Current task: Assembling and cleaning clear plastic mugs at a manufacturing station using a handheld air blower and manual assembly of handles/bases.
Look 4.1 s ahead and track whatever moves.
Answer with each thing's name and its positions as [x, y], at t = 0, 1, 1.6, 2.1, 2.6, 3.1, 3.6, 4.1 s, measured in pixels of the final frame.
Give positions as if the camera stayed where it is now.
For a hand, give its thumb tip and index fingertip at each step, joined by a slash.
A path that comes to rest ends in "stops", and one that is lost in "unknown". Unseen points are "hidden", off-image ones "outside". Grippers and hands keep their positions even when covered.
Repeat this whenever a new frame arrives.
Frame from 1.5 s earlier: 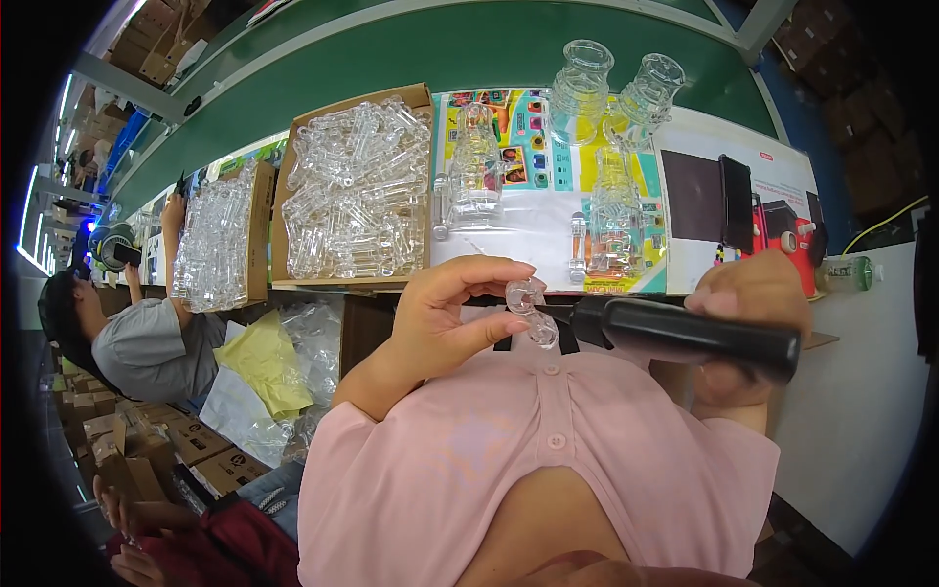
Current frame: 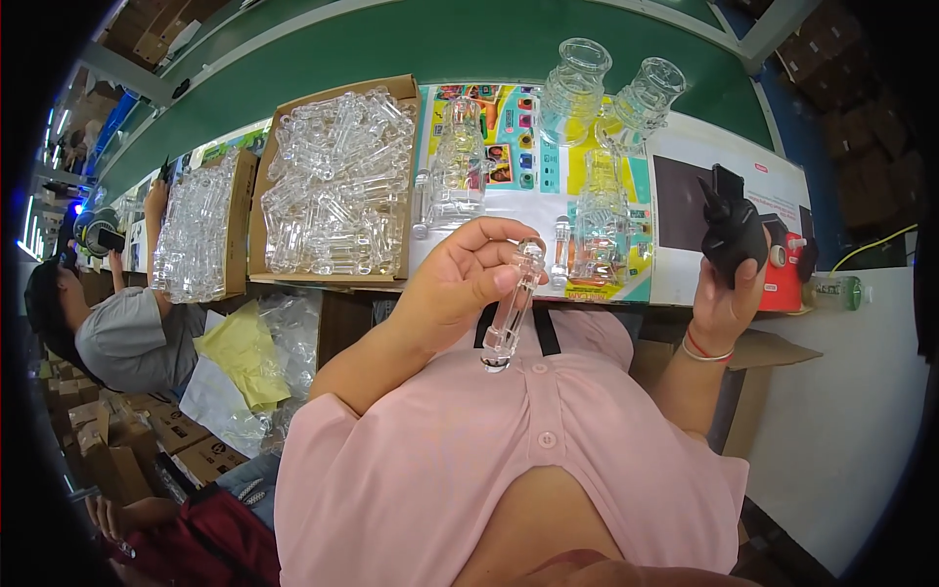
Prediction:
black squeeze bottle with nozzle: [732, 235] [700, 179] stops
clear moulded mug: [602, 220] [602, 220] [611, 240] [597, 228] [443, 226] [466, 231] [474, 228] [543, 217]
clear mug handle: [512, 305] [544, 264] [674, 252] [646, 264] [550, 275] [551, 275] [561, 282] [630, 251]
left hand: [509, 276]/[527, 235] [539, 237]/[545, 222] [596, 241]/[581, 218] [586, 258]/[569, 210] [437, 331]/[409, 204] [464, 344]/[410, 213] [468, 338]/[431, 204] [547, 255]/[513, 199]
right hand: [754, 261]/[751, 220] [682, 179]/[709, 172] [681, 251]/[679, 228] [669, 243]/[646, 226] [584, 245]/[566, 212] [548, 283]/[574, 228] [556, 288]/[584, 240] [662, 219]/[649, 205]

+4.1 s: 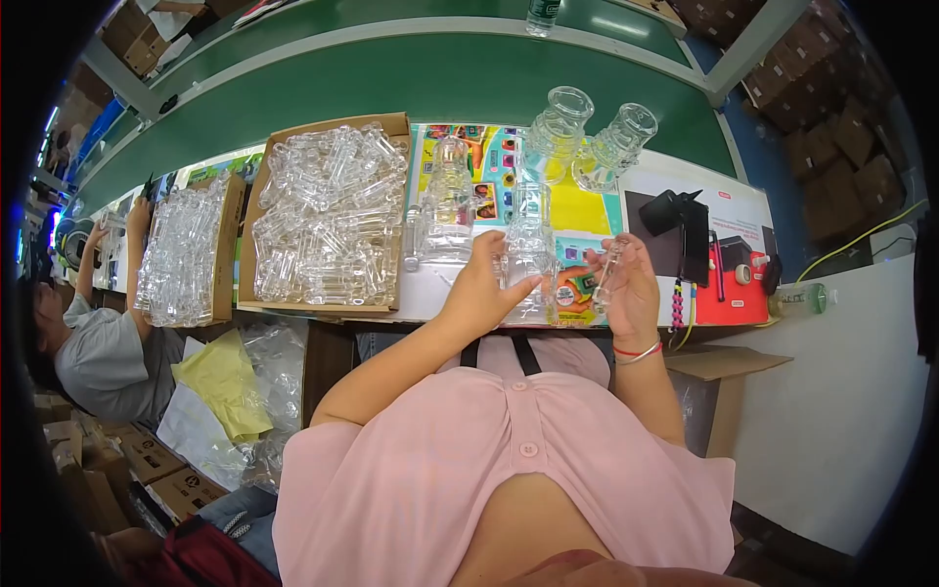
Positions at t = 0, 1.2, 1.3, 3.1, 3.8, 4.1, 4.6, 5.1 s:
clear moulded mug: [528, 249] hidden hidden hidden hidden [507, 262] stops
clear moulded mug: [558, 135] [539, 228] [538, 228] [553, 275] [545, 233] [591, 227] [572, 229] [567, 231]
clear mug handle: [607, 277] [609, 284] [609, 286] [594, 337] hidden hidden hidden hidden
left hand: [532, 284]/[500, 233] [562, 270]/[516, 187] [560, 271]/[514, 189] [543, 355]/[540, 245] [572, 330]/[521, 214] [572, 347]/[578, 249] [345, 248]/[327, 236] [323, 218]/[298, 203]
right hand: [637, 247]/[623, 236] [626, 291]/[621, 245] [621, 291]/[621, 246] [639, 217]/[568, 227] [579, 310]/[623, 249] [620, 293]/[639, 248] [634, 267]/[623, 251] [642, 268]/[634, 254]

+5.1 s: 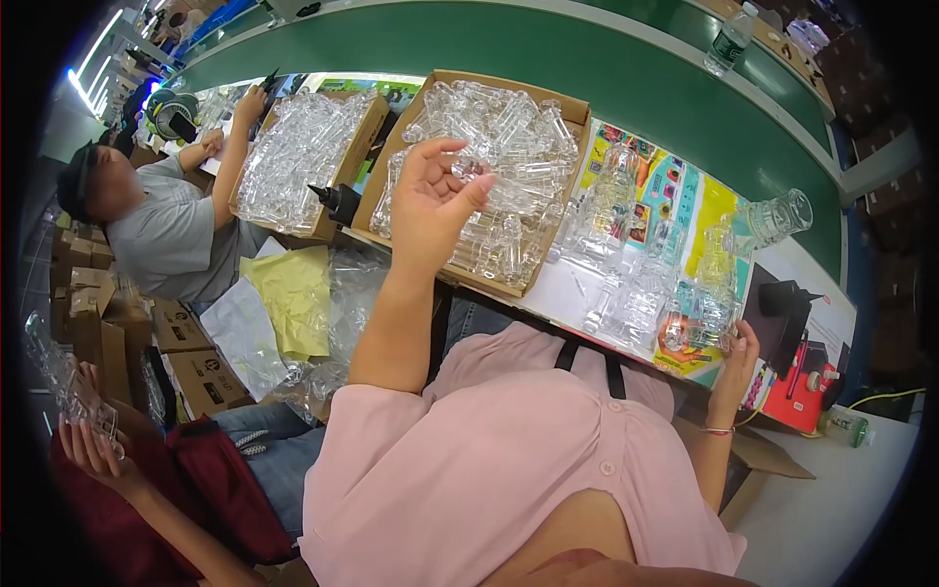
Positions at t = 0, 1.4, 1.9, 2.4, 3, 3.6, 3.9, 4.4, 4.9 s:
black squeeze bottle with nozzle: [781, 299] [781, 299] [781, 299] [781, 295] [761, 343] [806, 289] [769, 309] [770, 371] [766, 399]
clear mug handle: [469, 170] [302, 172] [318, 178] [622, 294] [650, 283] [655, 286] [661, 286] [666, 302] [669, 314]
left hand: [491, 182]/[466, 155] [302, 167]/[288, 164] [298, 172]/[281, 153] [593, 292]/[597, 263] [618, 308]/[607, 270] [621, 321]/[617, 274] [629, 320]/[626, 277] [631, 337]/[628, 295] [633, 348]/[634, 300]
right hand: [744, 341]/[740, 324] [750, 339]/[740, 322] [749, 349]/[746, 335] [765, 290]/[782, 291] [754, 378]/[789, 328] [838, 296]/[819, 269] [821, 308]/[800, 283] [801, 397]/[800, 325] [762, 428]/[781, 360]

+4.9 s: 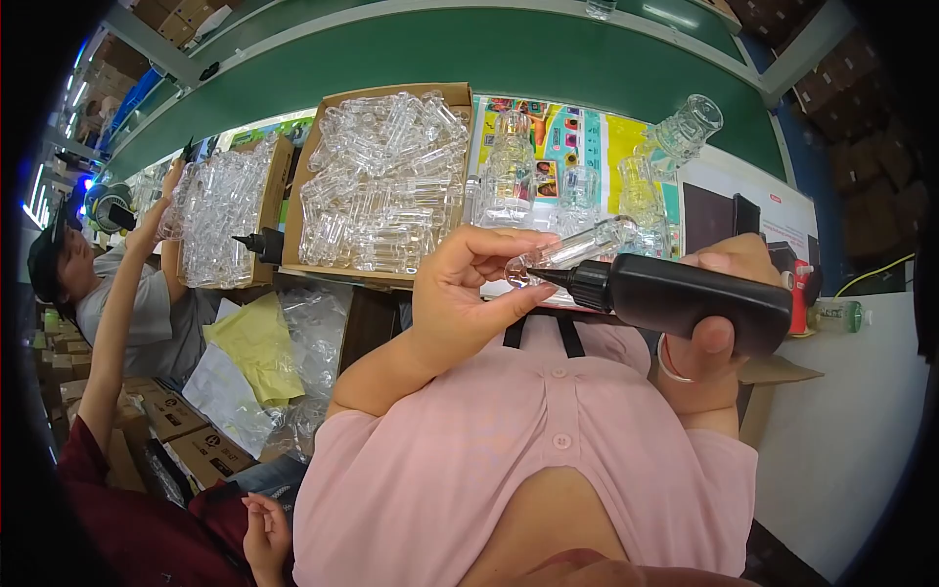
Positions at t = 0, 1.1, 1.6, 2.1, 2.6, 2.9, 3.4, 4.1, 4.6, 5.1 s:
black squeeze bottle with nozzle: [684, 301] [703, 332] [694, 378] [697, 380] [709, 374] [709, 374] [697, 393] [715, 264] [757, 239] [728, 208]
clear mug handle: [571, 251] [543, 284] [555, 327] [556, 325] [555, 328] [549, 346] [535, 354] [556, 334] [520, 275] [528, 261]
left hand: [545, 295]/[526, 248] [543, 312]/[550, 256] [542, 322]/[545, 259] [544, 330]/[542, 265] [545, 335]/[543, 268] [545, 327]/[551, 270] [543, 304]/[560, 279] [553, 309]/[557, 263] [506, 237]/[520, 225] [524, 231]/[539, 227]
right hand: [700, 336]/[703, 257] [666, 377]/[716, 307] [676, 431]/[706, 378] [674, 427]/[705, 374] [695, 415]/[723, 353] [689, 428]/[722, 348] [689, 390]/[694, 389] [736, 276]/[735, 200] [744, 238]/[741, 220] [709, 202]/[726, 200]

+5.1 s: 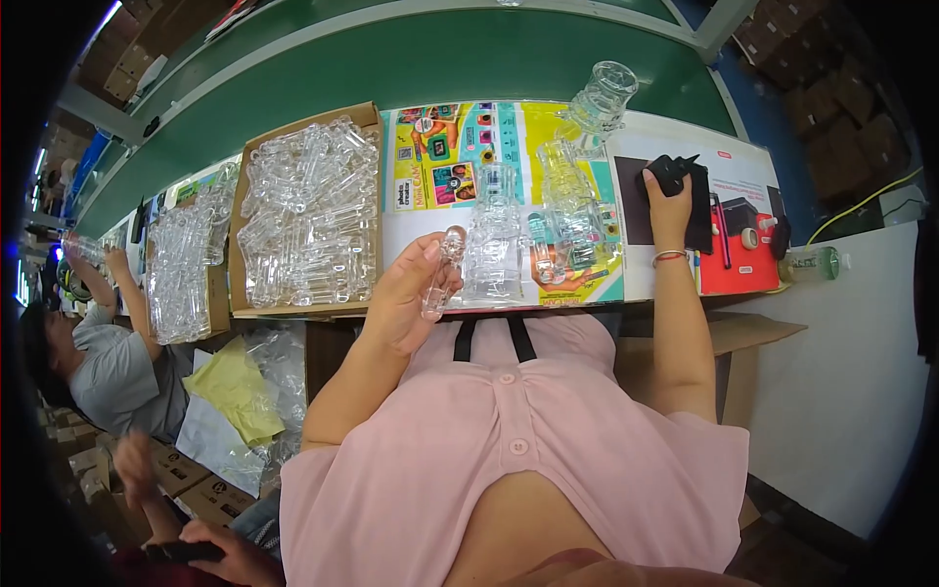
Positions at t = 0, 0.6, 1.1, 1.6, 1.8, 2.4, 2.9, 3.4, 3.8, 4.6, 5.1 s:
clear moulded mug: [496, 235] [496, 235] [494, 234] [486, 243] [477, 243] [491, 254] [495, 255] [463, 199] [471, 171] [450, 172] [436, 173]
clear moulded mug: [599, 106] [599, 106] [599, 106] [599, 106] [599, 106] [599, 106] [599, 106] [599, 106] [599, 106] [580, 145] [526, 225]
clear mug handle: [443, 273] [494, 278] [539, 274] [554, 284] [556, 291] [558, 304] [559, 306] [590, 277] [636, 277] [649, 268] [584, 285]
left hand: [431, 244]/[451, 236] [481, 254]/[484, 257] [478, 263]/[446, 232] [470, 353]/[397, 224] [467, 363]/[394, 236] [478, 374]/[408, 267] [477, 373]/[419, 263] [477, 263]/[415, 190] [482, 191]/[450, 134] [590, 216]/[570, 113] [526, 310]/[502, 202]
right hand: [648, 172]/[668, 167] [567, 280]/[586, 226] [539, 258]/[538, 237] [580, 272]/[571, 228] [583, 286]/[571, 236] [573, 306]/[580, 261] [566, 320]/[579, 276] [625, 271]/[614, 232] [671, 272]/[667, 234] [686, 270]/[680, 227] [605, 287]/[612, 242]

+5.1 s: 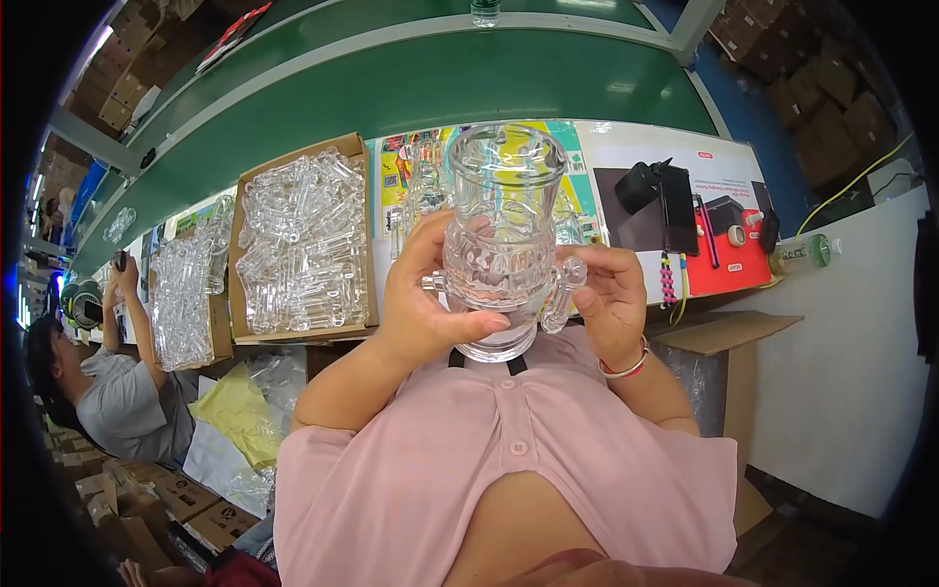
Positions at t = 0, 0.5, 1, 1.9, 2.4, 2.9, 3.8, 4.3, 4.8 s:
clear moulded mug: [500, 242] [511, 277] [563, 451] [489, 271] [530, 208] [503, 190] [469, 220] stops
clear mug handle: [562, 295] [554, 328] hidden hidden [506, 257] [482, 238] [450, 260] stops
left hand: [501, 321]/[476, 221] [494, 365]/[489, 257] [524, 450]/[556, 388] [486, 341]/[450, 252] [478, 263]/[467, 212] [441, 247]/[429, 210] [267, 530]/[313, 534] [318, 191]/[303, 189] [338, 217]/[307, 178]
right hand: [580, 295]/[584, 251] [588, 315]/[589, 264] [606, 407]/[536, 378] [520, 275]/[517, 242] [532, 251]/[558, 196] [535, 212]/[533, 181] [534, 297]/[524, 277] [637, 249]/[653, 224] [653, 217]/[688, 199]

